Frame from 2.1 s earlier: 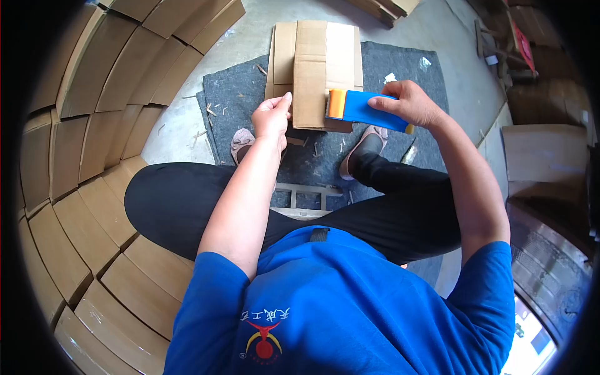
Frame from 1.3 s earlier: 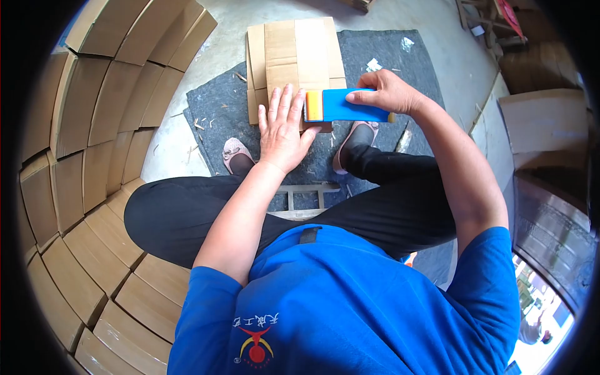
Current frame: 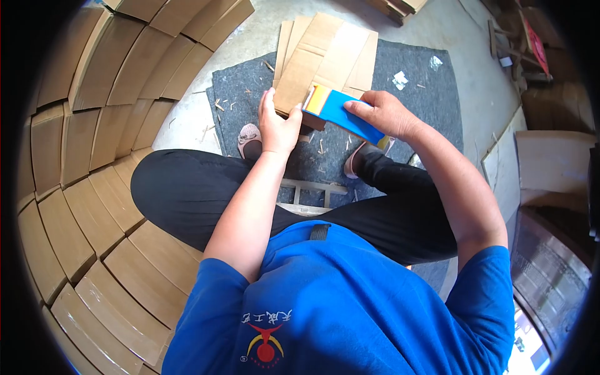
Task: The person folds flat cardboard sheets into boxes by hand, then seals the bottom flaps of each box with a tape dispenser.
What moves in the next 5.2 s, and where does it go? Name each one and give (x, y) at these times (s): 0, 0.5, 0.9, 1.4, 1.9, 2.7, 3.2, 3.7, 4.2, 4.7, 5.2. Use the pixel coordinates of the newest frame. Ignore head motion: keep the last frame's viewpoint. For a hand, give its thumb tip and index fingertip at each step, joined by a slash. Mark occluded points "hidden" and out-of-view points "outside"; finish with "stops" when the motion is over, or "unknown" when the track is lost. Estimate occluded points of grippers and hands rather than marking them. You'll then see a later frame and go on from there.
blue and orange tape dispenser: (345, 114) (348, 109) (333, 104) (333, 103) (333, 119) (336, 117) (342, 127) stops
brown cardboard box: (324, 67) (326, 64) (326, 63) (319, 62) (326, 68) (328, 67) (328, 71) (325, 72) (325, 72) (334, 73) (336, 72)
left hand: (299, 107)/(271, 88) (301, 106)/(283, 79) (301, 112)/(300, 83) (301, 103)/(294, 81) (296, 102)/(299, 80) (295, 101)/(309, 82) (293, 109)/(269, 83) (295, 114)/(297, 112) (296, 109)/(302, 114) (284, 97)/(293, 80) (331, 83)/(345, 62)
right hand: (345, 104)/(361, 108) (345, 93)/(363, 100) (321, 85)/(350, 89) (316, 80)/(350, 81) (339, 98)/(356, 112) (349, 111)/(356, 117) (350, 117)/(356, 125) (347, 117)/(353, 126) (343, 109)/(356, 124) (347, 117)/(357, 130) (349, 120)/(357, 134)

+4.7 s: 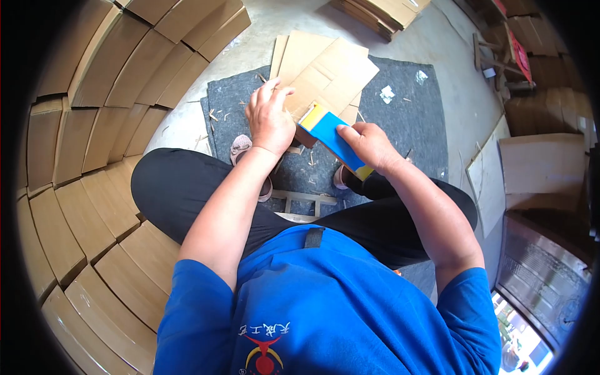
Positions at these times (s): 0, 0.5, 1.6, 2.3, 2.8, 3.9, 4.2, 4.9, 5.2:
blue and orange tape dispenser: (334, 138) (335, 136) (336, 133) (343, 179) (348, 157) (430, 142) (428, 125) (367, 115) (358, 82)
brown cardboard box: (328, 86) (329, 86) (322, 91) (323, 87) (312, 83) (328, 93) stops
left hand: (282, 108)/(292, 92) (325, 96)/(339, 76) (324, 102)/(336, 79) (328, 99)/(337, 73) (290, 75)/(297, 82) (275, 76)/(263, 75) (349, 78)/(367, 97) (320, 88)/(320, 91) (266, 55)/(267, 56)
right hand: (341, 127)/(348, 140) (342, 130)/(348, 143) (347, 134)/(353, 136) (313, 165)/(319, 143) (350, 139)/(353, 127) (422, 133)/(436, 132) (442, 132)/(436, 113) (376, 110)/(380, 106) (347, 65)/(365, 66)

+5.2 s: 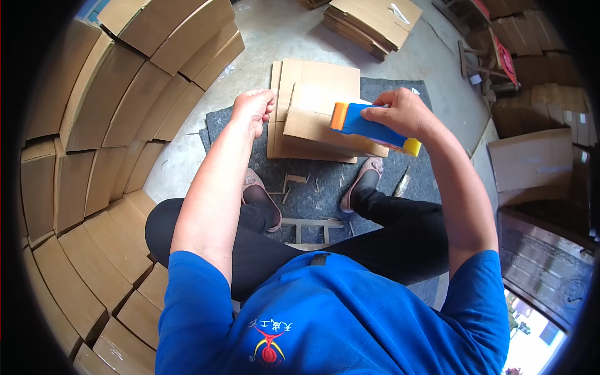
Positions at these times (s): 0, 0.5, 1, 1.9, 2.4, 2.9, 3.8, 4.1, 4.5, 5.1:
blue and orange tape dispenser: (373, 127) (361, 116) (365, 118) (360, 119) (356, 120) (364, 123) (431, 153) (431, 156) (434, 155) (428, 151)
brown cardboard box: (333, 120) (333, 120) (333, 120) (333, 120) (333, 120) (334, 124) (336, 126) (354, 125) (342, 123) (337, 124)
left hand: (275, 93)/(275, 94) (277, 94)/(275, 100) (286, 77)/(284, 81) (277, 95)/(275, 100) (268, 121)/(247, 122) (315, 103)/(287, 99) (309, 103)/(282, 92) (339, 108)/(341, 86) (396, 159)/(401, 122) (390, 153)/(393, 124)
right hand: (364, 112)/(377, 107) (347, 103)/(362, 101) (356, 105)/(368, 102) (349, 107)/(362, 104) (347, 106)/(362, 104) (350, 109)/(365, 105) (434, 149)/(432, 145) (433, 151)/(432, 145) (438, 152)/(435, 145) (430, 147)/(432, 144)

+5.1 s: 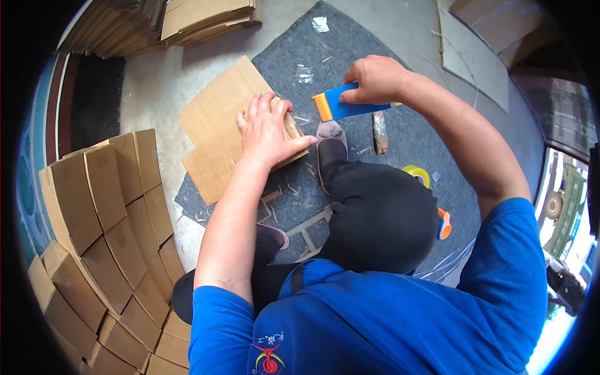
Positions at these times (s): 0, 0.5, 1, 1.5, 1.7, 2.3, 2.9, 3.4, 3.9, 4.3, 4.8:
brown cardboard box: (242, 152) (246, 153) (254, 147) (248, 146) (238, 150) (234, 154) (191, 158) (38, 251) (42, 252) (37, 245) (39, 251)
left hand: (307, 140)/(286, 107) (274, 130)/(278, 108) (293, 153)/(287, 131) (291, 151)/(286, 129) (293, 154)/(282, 130) (215, 179)/(191, 173) (184, 198)/(163, 190) (84, 232)/(52, 253) (78, 219)/(57, 228) (79, 230)/(70, 229) (77, 225)/(69, 220)
right hand: (345, 99)/(352, 85) (310, 127)/(309, 121) (316, 104)/(321, 90) (293, 94)/(290, 88) (274, 109)/(277, 89) (270, 104)/(276, 94) (259, 103)/(268, 105) unknown

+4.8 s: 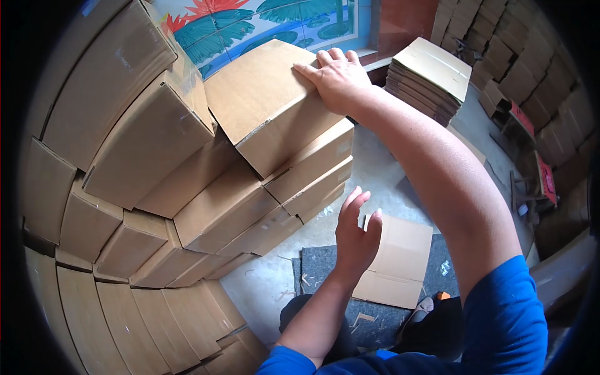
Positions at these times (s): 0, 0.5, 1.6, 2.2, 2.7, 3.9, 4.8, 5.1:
brown cardboard box: (272, 105) (314, 141) hidden hidden hidden hidden hidden hidden
brown foldable cardboard box: (394, 261) (394, 261) (376, 257) (392, 278) (400, 273) (401, 260) (391, 266) (392, 268)
left hand: (378, 213)/(366, 193) (380, 221)/(369, 207) (372, 284)/(365, 283) (412, 328)/(400, 325) (423, 306)/(419, 306) (428, 318)/(426, 309) (423, 278)/(428, 256) (430, 285)/(431, 272)
right hand: (327, 84)/(298, 64) (417, 217)/(425, 204) (412, 296)/(420, 294) (418, 285)/(423, 275) (430, 294)/(433, 283) (437, 308)/(443, 295) stops

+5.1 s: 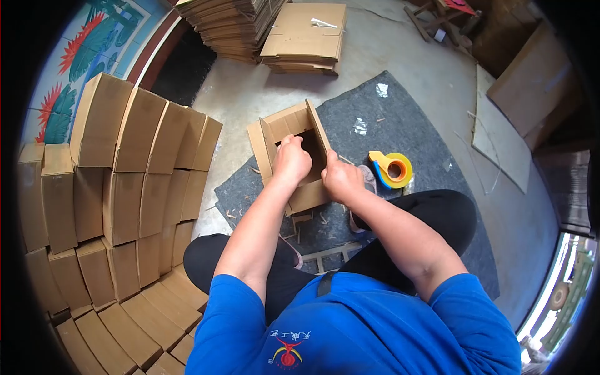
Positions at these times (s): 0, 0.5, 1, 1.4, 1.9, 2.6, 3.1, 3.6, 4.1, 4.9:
brown foldable cardboard box: (300, 157) (295, 160) (300, 156) (296, 157) (297, 156) (298, 159) (296, 161) (299, 162) (305, 166) (302, 142)
left hand: (303, 152)/(300, 138) (323, 203)/(318, 180) (313, 175)/(291, 163) (312, 184)/(296, 164) (309, 183)/(298, 164) unknown
right hand: (326, 169)/(331, 157) (324, 173)/(326, 145) (309, 181)/(312, 155) (318, 178)/(311, 160) (314, 178)/(311, 160) (284, 122)/(288, 115) (277, 124)/(278, 120) (290, 131)/(287, 110) (356, 136)/(360, 119) (380, 179)/(390, 174)

